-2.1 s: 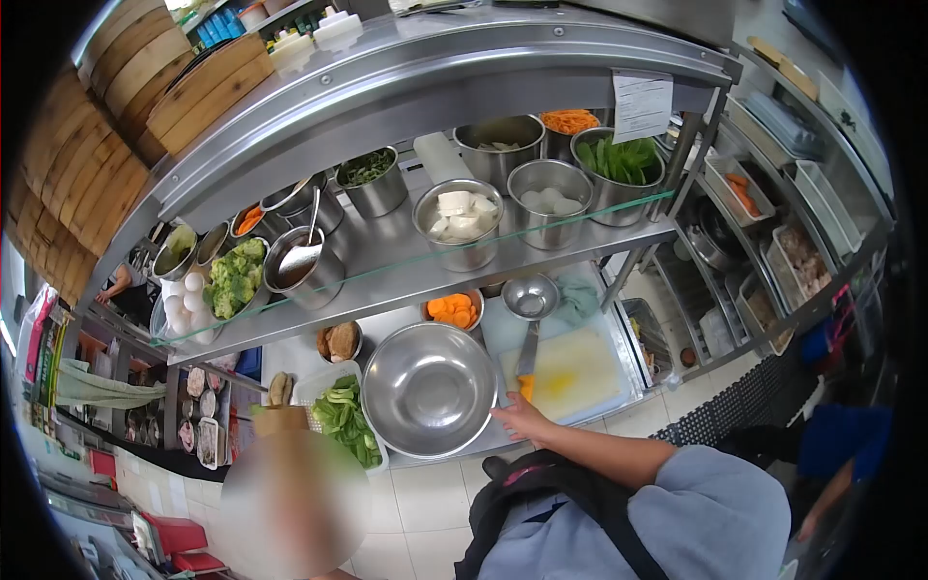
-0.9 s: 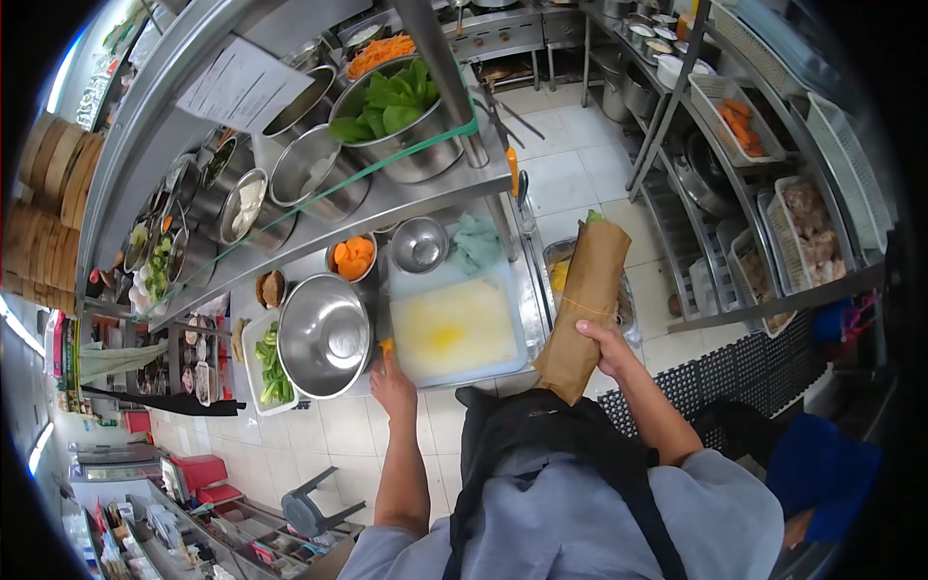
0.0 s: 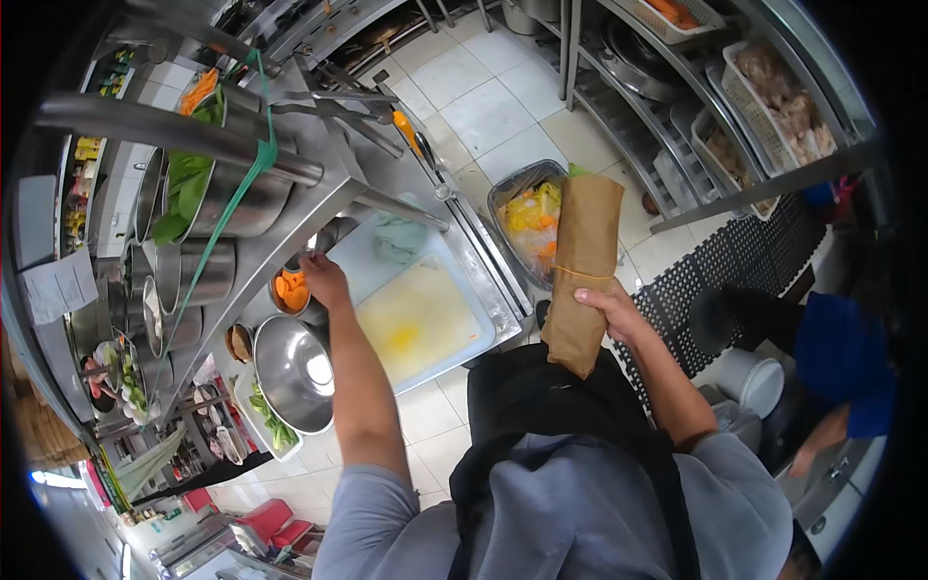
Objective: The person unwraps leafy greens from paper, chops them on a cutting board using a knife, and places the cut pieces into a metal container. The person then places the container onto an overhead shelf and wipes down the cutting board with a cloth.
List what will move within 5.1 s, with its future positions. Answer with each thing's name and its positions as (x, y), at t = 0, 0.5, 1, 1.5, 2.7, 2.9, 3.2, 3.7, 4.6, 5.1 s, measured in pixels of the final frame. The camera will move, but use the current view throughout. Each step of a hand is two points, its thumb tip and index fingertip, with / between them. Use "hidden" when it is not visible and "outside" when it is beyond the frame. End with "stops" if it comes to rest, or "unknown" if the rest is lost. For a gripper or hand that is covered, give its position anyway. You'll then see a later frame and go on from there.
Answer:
brown paper wrapper of greens: (583, 273) (549, 269) (502, 304) (463, 303) (435, 295) (438, 292) (438, 292) (430, 288) (442, 295) (433, 287)
light green cloth: (397, 236) (395, 202) (392, 192) stops
left hand: (318, 251)/(311, 253) (406, 219)/(387, 208) (489, 337)/(488, 333) (401, 360)/(400, 364) (383, 311)/(380, 305) (406, 315)/(381, 303) (409, 328)/(395, 318) (436, 344)/(427, 347) (396, 356)/(381, 357) (363, 326)/(344, 324)
right hand: (578, 292)/(571, 270) (542, 298)/(538, 268) (507, 342)/(489, 304) (446, 360)/(429, 325) (379, 313)/(395, 297) (389, 299)/(404, 279) (394, 314)/(415, 279) (405, 304)/(423, 269) (413, 318)/(416, 259) (397, 276)/(390, 220)

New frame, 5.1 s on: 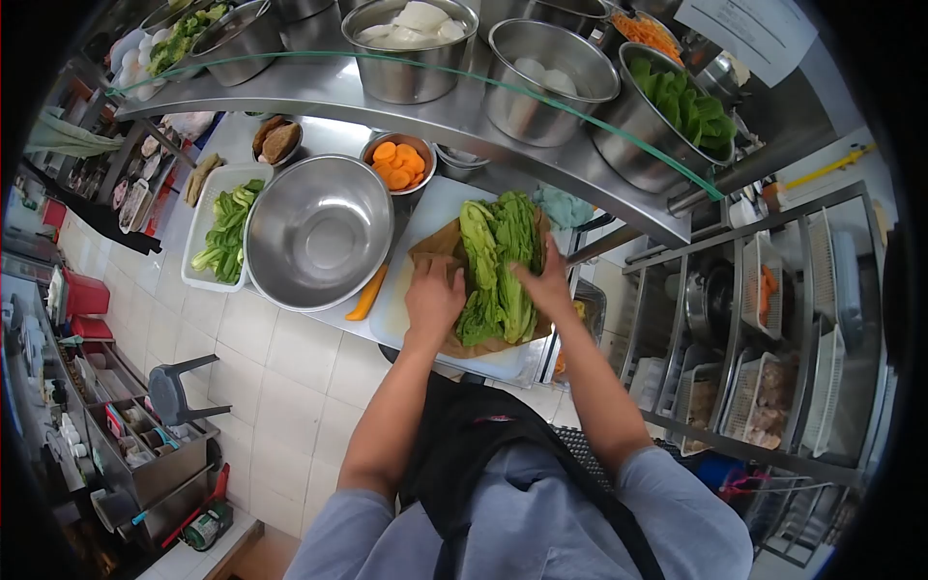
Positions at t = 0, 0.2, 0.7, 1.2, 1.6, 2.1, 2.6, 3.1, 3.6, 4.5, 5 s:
green lettuce head: hidden hidden hidden hidden hidden (508, 245) (488, 258) (481, 266) (462, 271) (451, 271) (462, 273)
green lettuce head: (518, 265) (512, 251) (516, 256) (526, 260) (530, 262) (531, 265) (539, 265) (538, 257) (534, 236) (545, 269) (537, 279)
pale green lettuce head: (480, 271) (475, 264) (464, 271) (458, 280) (461, 285) (451, 281) stops
left hand: (459, 273)/(443, 253) (483, 249)/(457, 241) (443, 251)/(453, 240) (435, 266)/(448, 251) (443, 269)/(455, 259) (520, 313)/(514, 271) (485, 291)/(477, 258) (478, 317)/(475, 282) (452, 332)/(446, 294) (447, 333)/(444, 296) (455, 331)/(454, 295)
right hand: (515, 269)/(553, 232) (494, 305)/(538, 248) (513, 300)/(544, 247) (536, 299)/(554, 253) (539, 298)/(556, 258) (552, 292)/(558, 266) (567, 310)/(580, 286) (556, 305)/(567, 276) (535, 271)/(552, 239) (556, 318)/(574, 290) (552, 325)/(553, 308)

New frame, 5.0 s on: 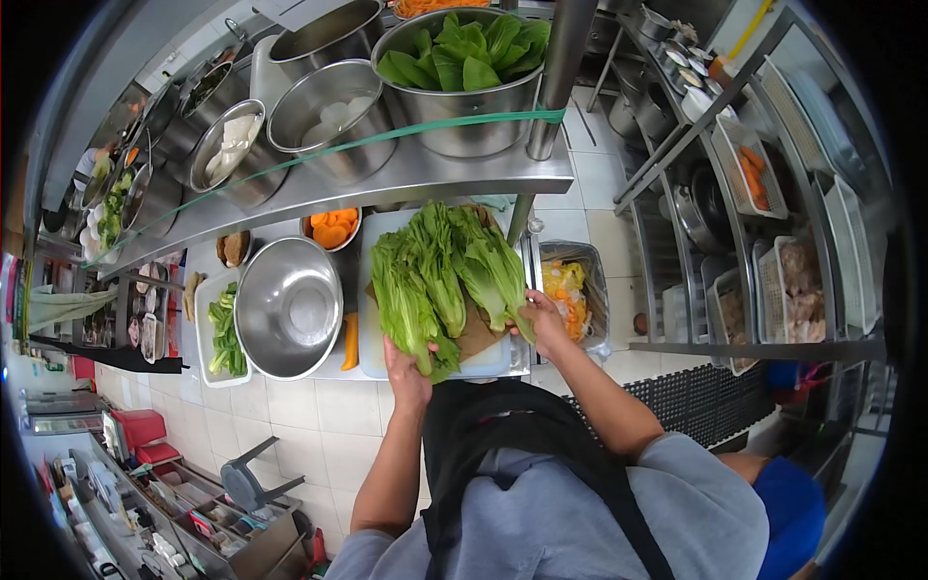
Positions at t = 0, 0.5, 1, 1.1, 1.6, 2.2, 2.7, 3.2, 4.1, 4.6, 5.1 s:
brown paper wrapper of greens: (464, 312) (464, 312) (464, 312) (464, 312) (464, 312) (464, 312) (426, 299) (431, 271) (374, 324) (172, 336) (190, 326)
green lettuce head: (402, 300) (377, 306) (442, 287) (479, 287) (540, 290) (568, 266) (544, 261) (530, 273) (528, 295) (479, 269) (468, 234)
green lettuce head: (492, 270) (483, 264) (497, 276) (502, 268) (516, 273) (564, 251) (547, 246) (533, 258) (522, 284) (466, 256) (456, 228)
pale green lettuce head: (407, 307) (407, 307) (407, 307) (407, 307) (415, 304) (456, 289) (484, 289) (475, 289) (379, 379) (179, 359) hidden
left hand: (414, 353)/(404, 321) (396, 360)/(379, 329) (458, 351)/(446, 321) (491, 348)/(472, 318) (417, 305)/(382, 289) (444, 279)/(420, 245) (405, 330)/(381, 329) (477, 268)/(453, 261) (364, 330)/(341, 280) (166, 338)/(143, 324) (186, 327)/(171, 307)
right hand: (519, 308)/(518, 291) (495, 301)/(506, 291) (500, 317)/(500, 299) (502, 314)/(503, 301) (541, 336)/(529, 324) (557, 302)/(547, 299) (534, 289)/(528, 290) (513, 304)/(503, 302) (521, 348)/(507, 327) (475, 315)/(481, 295) (467, 279)/(493, 238)

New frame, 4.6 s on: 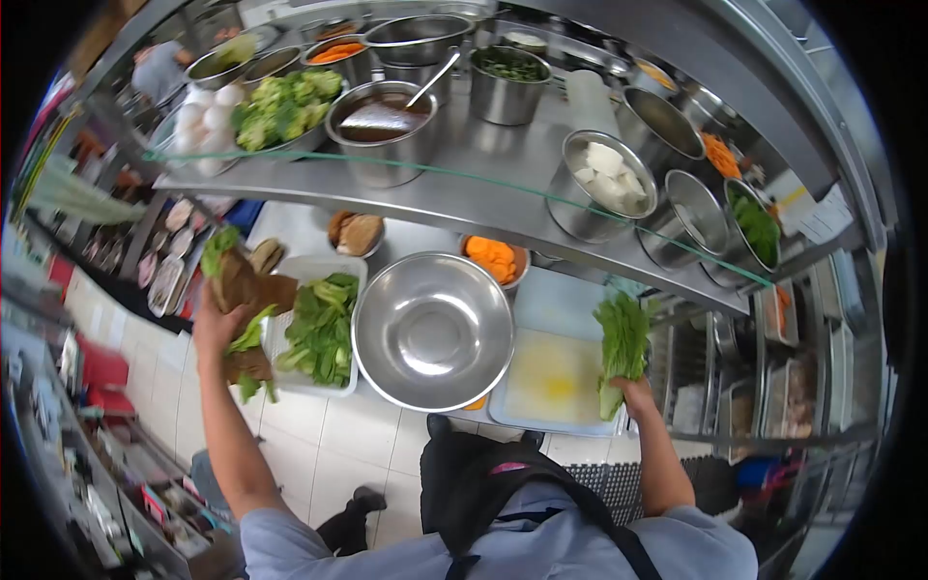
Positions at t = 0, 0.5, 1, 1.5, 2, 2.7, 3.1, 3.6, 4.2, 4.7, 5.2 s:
orange-handled knife: (478, 402) (478, 402) hidden hidden hidden (484, 351) (469, 357) (490, 424) (585, 433) (508, 471) (475, 412)
small round steel container: hidden hidden hidden hidden (533, 262) (584, 302) stops
green lettuce head: (622, 345) (609, 313) (609, 310) (621, 317) (637, 319) (649, 377) (644, 370) (653, 381) (674, 382) (684, 377) (616, 385)
green lettuce head: (622, 333) (606, 305) (603, 300) (612, 306) (622, 307) (626, 322) stops
left hand: (242, 309)/(209, 276) (254, 301)/(241, 268) (552, 381)/(558, 372) (551, 253)/(541, 247) (549, 265)/(542, 265) (513, 401)/(514, 383) (487, 403)/(484, 375) (515, 474)/(504, 458) (586, 472)/(586, 451) (542, 494)/(536, 476) (503, 466)/(494, 455)
right hand: (613, 382)/(614, 367) (602, 351)/(624, 321) (611, 314)/(629, 298) (631, 347)/(640, 323) (644, 336)/(634, 331) (634, 404)/(629, 392) (646, 397)/(641, 392) (655, 400)/(648, 398) (677, 401)/(674, 395) (686, 397)/(683, 390) (644, 404)/(642, 395)

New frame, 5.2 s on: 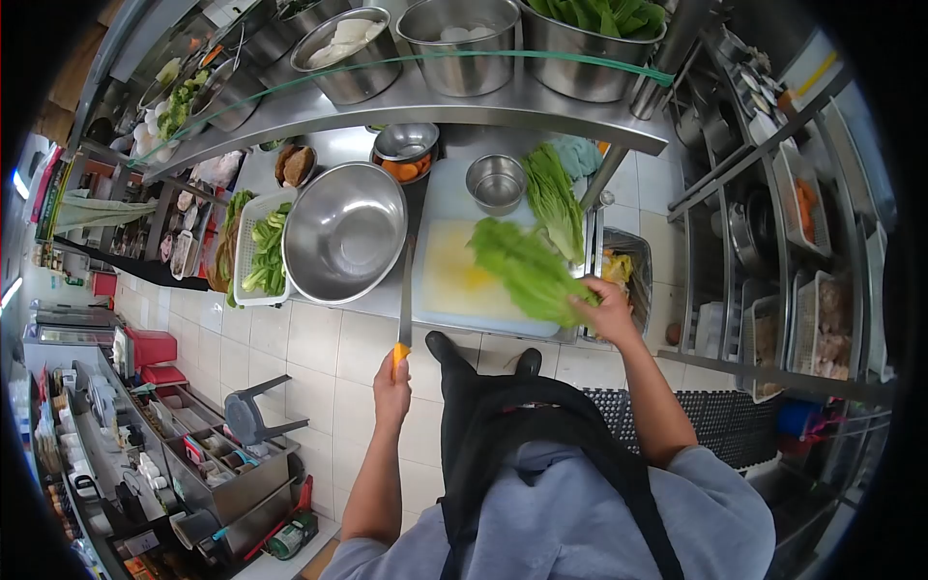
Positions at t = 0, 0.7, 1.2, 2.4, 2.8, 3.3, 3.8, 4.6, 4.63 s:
orange-handled knife: (406, 312) (426, 335) (464, 301) (495, 310) (495, 303) (464, 318) (429, 318) (480, 304) (484, 302)
green lettuce head: (531, 270) (490, 281) (488, 283) (504, 272) (500, 264) (498, 269) (489, 270) (492, 280) (491, 280)
left hand: (407, 361)/(406, 351) (435, 375)/(427, 375) (462, 349)/(452, 344) (491, 360)/(481, 357) (493, 345)/(481, 341) (457, 363)/(447, 363) (427, 369)/(419, 369) (464, 347)/(456, 348) (466, 345)/(458, 345)
right hand: (573, 295)/(572, 285) (531, 304)/(528, 255) (529, 302)/(518, 281) (517, 288)/(521, 291) (519, 278)/(523, 284) (518, 280)/(523, 283) (528, 305)/(512, 285) (539, 303)/(520, 295) (539, 302)/(520, 294)

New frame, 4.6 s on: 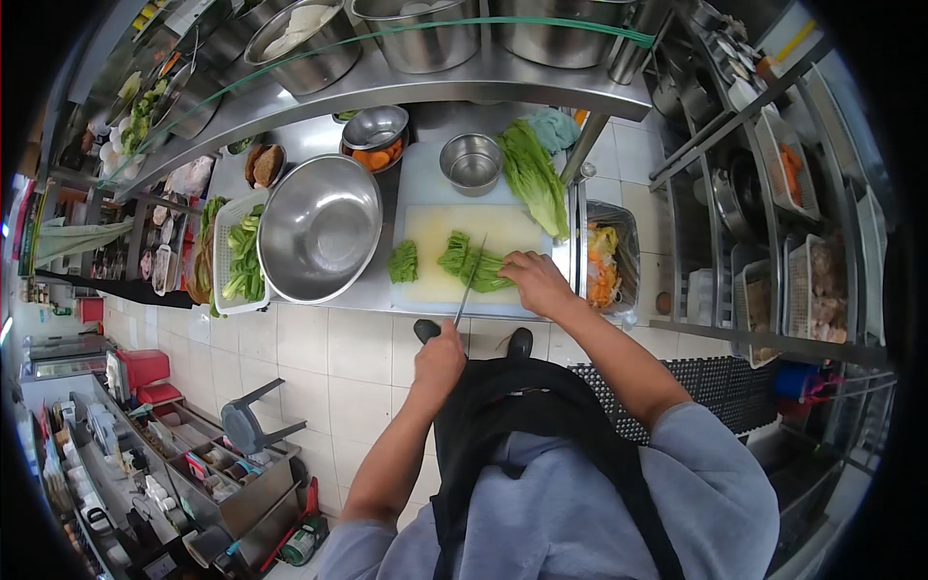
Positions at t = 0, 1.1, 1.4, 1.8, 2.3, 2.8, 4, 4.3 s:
orange-handled knife: (468, 287) (509, 295) (498, 281) (424, 290) (444, 303) (421, 324) (435, 284) (433, 288)
green lettuce head: (474, 264) (484, 265) (483, 262) (478, 261) (471, 261) (475, 246) (471, 166) (471, 166)
left hand: (455, 333)/(446, 334) (489, 341)/(479, 341) (481, 329)/(471, 326) (422, 339)/(412, 342) (432, 351)/(423, 353) (410, 374)/(402, 378) (425, 325)/(419, 325) (425, 333)/(418, 334)
right hand: (525, 282)/(505, 275) (534, 291)/(530, 277) (531, 289)/(530, 271) (602, 251)/(611, 234) (472, 294)/(451, 255) (471, 255)/(470, 239) (536, 209)/(555, 200) (551, 229)/(557, 220)

